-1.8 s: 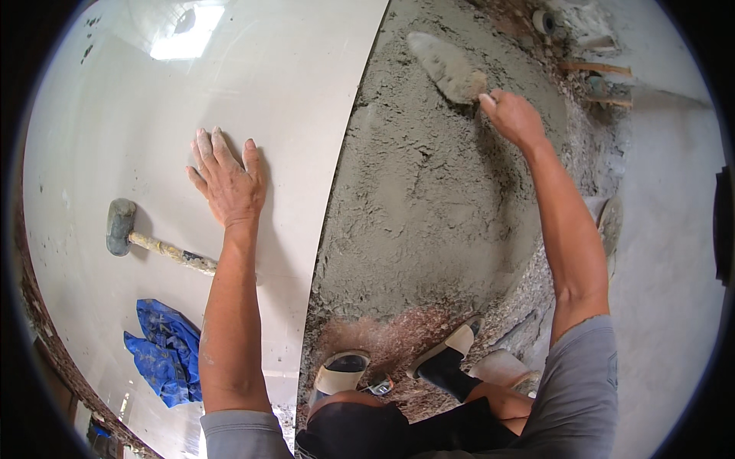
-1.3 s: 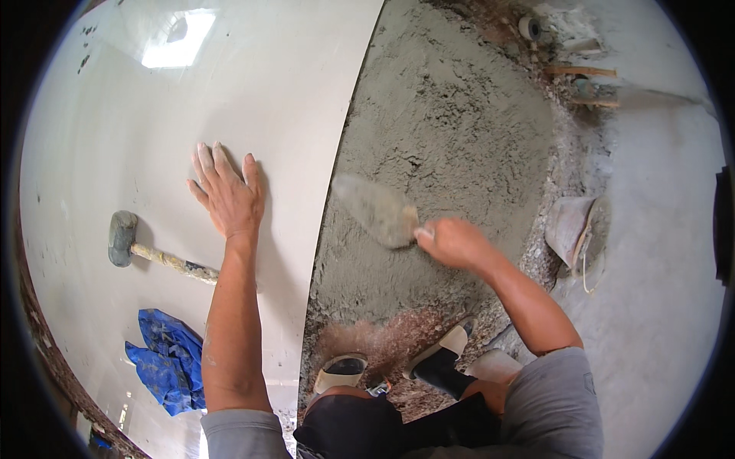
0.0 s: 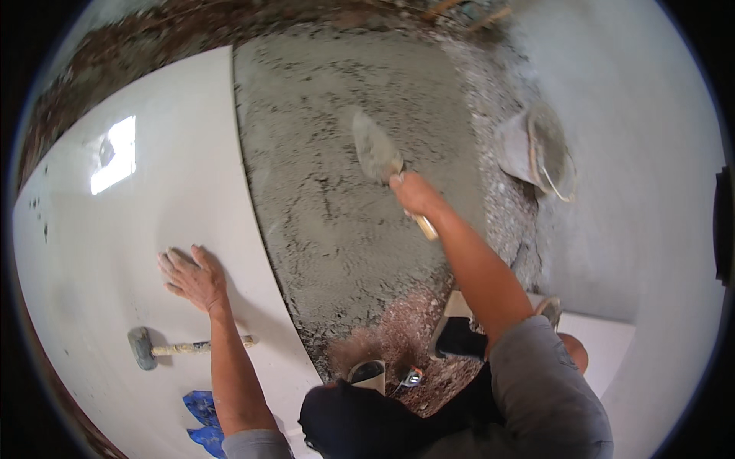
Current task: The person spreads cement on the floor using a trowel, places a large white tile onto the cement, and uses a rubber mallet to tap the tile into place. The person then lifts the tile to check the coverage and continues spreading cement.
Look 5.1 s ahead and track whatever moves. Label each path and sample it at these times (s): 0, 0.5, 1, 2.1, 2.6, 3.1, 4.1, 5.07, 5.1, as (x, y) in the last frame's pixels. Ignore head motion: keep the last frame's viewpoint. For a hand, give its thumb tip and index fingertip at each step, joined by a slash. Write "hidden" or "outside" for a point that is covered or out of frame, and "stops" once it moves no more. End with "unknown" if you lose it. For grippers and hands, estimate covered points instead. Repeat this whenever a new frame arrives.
pointed trowel with wooden handle: (382, 160) (569, 329) (519, 342) (482, 153) (382, 135) (431, 104) (400, 197) (369, 154) (355, 149)
left hand: (194, 248)/(167, 251) (173, 241)/(151, 232) (191, 233)/(160, 237) (218, 213)/(179, 226) unknown
right hand: (397, 178)/(402, 190) (570, 349)/(573, 346) (531, 352)/(531, 355) (492, 185)/(501, 179) (391, 142)/(387, 156) (440, 116)/(448, 120) (429, 214)/(440, 219) (372, 162)/(367, 177) (363, 162)/(360, 178)

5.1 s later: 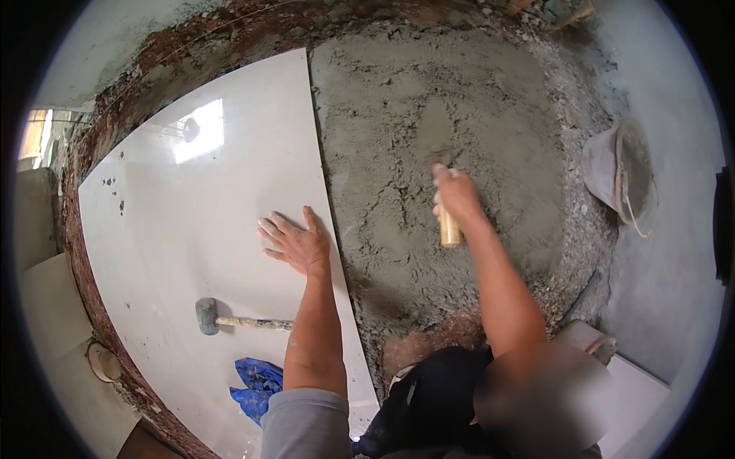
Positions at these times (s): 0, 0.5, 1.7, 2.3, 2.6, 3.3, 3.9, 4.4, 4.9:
pointed trowel with wooden handle: (440, 150) (524, 250) (577, 381) stops
large white floor tile: (632, 397) (632, 397) (632, 397) (632, 397) (632, 397) (623, 399) (612, 406) (595, 415) (587, 406)
left hand: (305, 209)/(268, 215) (303, 204)/(266, 209) (638, 345)/(630, 336) (630, 361)/(630, 343) (645, 360)/(647, 342) (670, 382)/(673, 356) (669, 382)/(665, 374) (654, 414)/(653, 400) (638, 378)/(624, 380)
right hand: (444, 170)/(441, 185) (549, 297)/(558, 288) (606, 376)/(619, 345) (564, 432)/(566, 432) (578, 438)/(576, 438) (602, 457)/(595, 452) (599, 456)/(589, 454) outside (571, 455)/(565, 458)

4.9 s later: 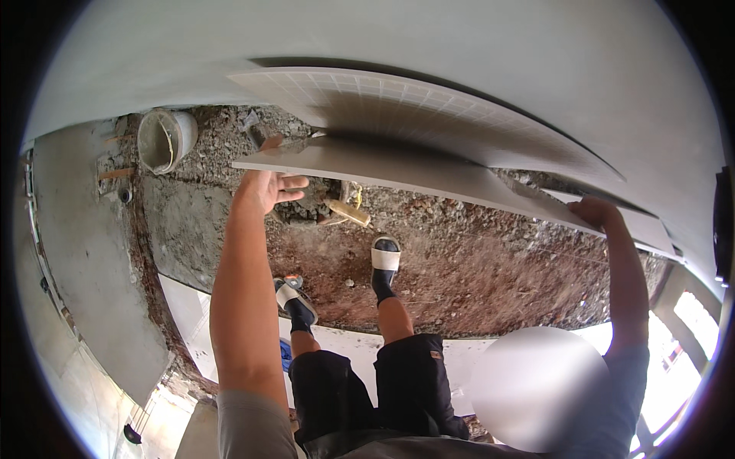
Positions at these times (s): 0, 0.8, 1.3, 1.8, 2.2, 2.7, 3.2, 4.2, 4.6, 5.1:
large white floor tile: (413, 170) (443, 329) (309, 362) (152, 280) (175, 242) (194, 221) (198, 221) (201, 218) stops
left hand: (280, 138)/(295, 156) (351, 373)/(364, 369) (179, 432)/(186, 420) (161, 377)/(176, 376) (191, 320)/(202, 320) (204, 291)/(214, 286) (205, 292)/(215, 287) (218, 290)/(220, 294) (232, 287)/(228, 296) (238, 284)/(233, 293)
right hand: (571, 210)/(578, 217) (545, 360)/(542, 370) (499, 377)/(496, 380) (148, 252)/(191, 208) (149, 189)/(169, 180) (177, 172)/(193, 162) (182, 170)/(198, 161) (191, 168)/(200, 158) (197, 167)/(206, 159) (201, 168)/(211, 157)

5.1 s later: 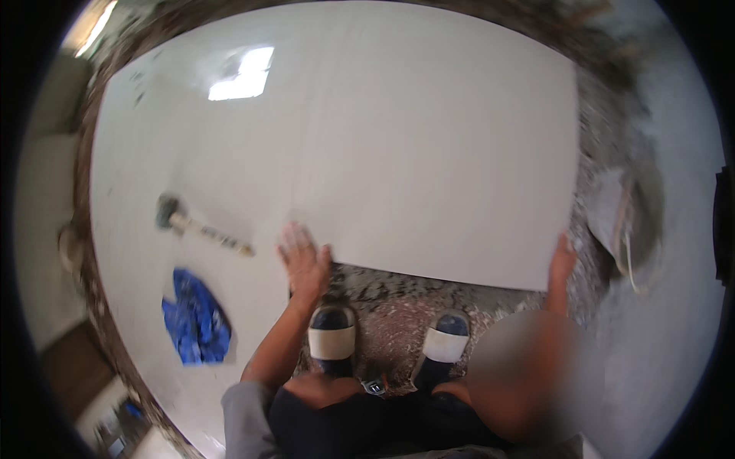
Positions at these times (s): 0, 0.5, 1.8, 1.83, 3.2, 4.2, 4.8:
rubber mallet with wooden handle: (196, 227) (196, 227) (192, 216) (197, 212) (543, 26) (528, 190) (524, 195)
left hand: (326, 249)/(299, 227) (314, 248)/(288, 226) (215, 225)/(218, 230) (223, 225)/(224, 228) (474, 148)/(454, 106) (472, 187)/(463, 134) (474, 186)/(466, 133)
right hand: (562, 232)/(559, 238) (515, 202)/(542, 191) (473, 295)/(478, 286) (471, 291)/(475, 281) (542, 55)/(540, 49) (514, 236)/(520, 229) (507, 244)/(515, 245)

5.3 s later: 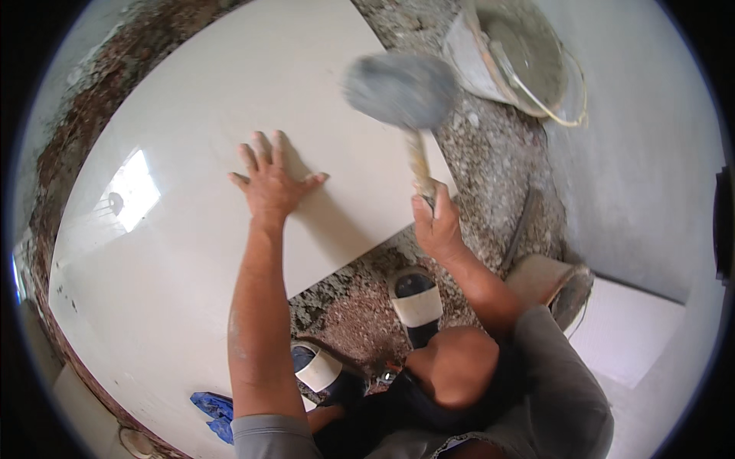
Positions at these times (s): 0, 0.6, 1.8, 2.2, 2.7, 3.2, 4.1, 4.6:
rubber mallet with wooden handle: (415, 140) (408, 104) (308, 71) (300, 60) (399, 6) (404, 19) (230, 123) (226, 176)
left hand: (321, 181)/(276, 133) (325, 181)/(279, 135) (198, 207)/(166, 229) (205, 224)/(173, 244) unknown
right hand: (411, 199)/(420, 185) (406, 157)/(416, 158) (328, 120)/(339, 128) (333, 120)/(340, 131) (405, 17)/(405, 25) (413, 33)/(413, 40) (281, 169)/(289, 150) (275, 207)/(284, 192)

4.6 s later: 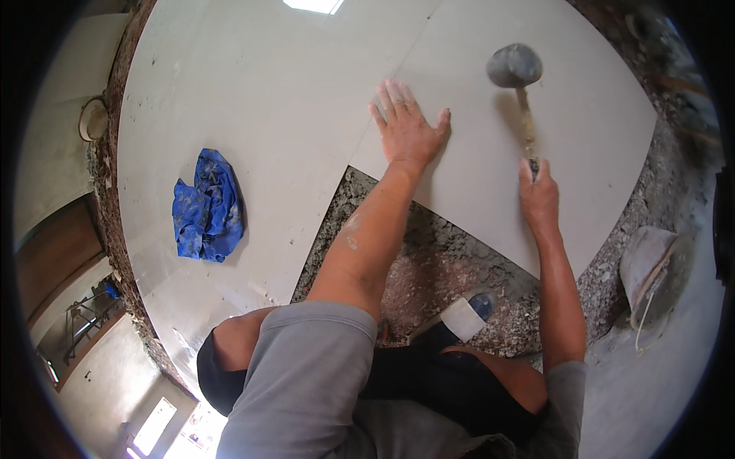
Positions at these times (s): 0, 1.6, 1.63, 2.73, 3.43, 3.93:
rubber mallet with wooden handle: (524, 106) (560, 325) (559, 328) (687, 148) (689, 149) (693, 159)
left hand: (446, 113)/(397, 84) (546, 198)/(559, 153) (550, 191)/(560, 146) (580, 128)/(573, 85) unknown
right hand: (523, 166)/(532, 167) (537, 337)/(540, 345) (535, 339)/(539, 347) (707, 141)/(703, 139) (707, 135)/(703, 131) (709, 142)/(706, 139)

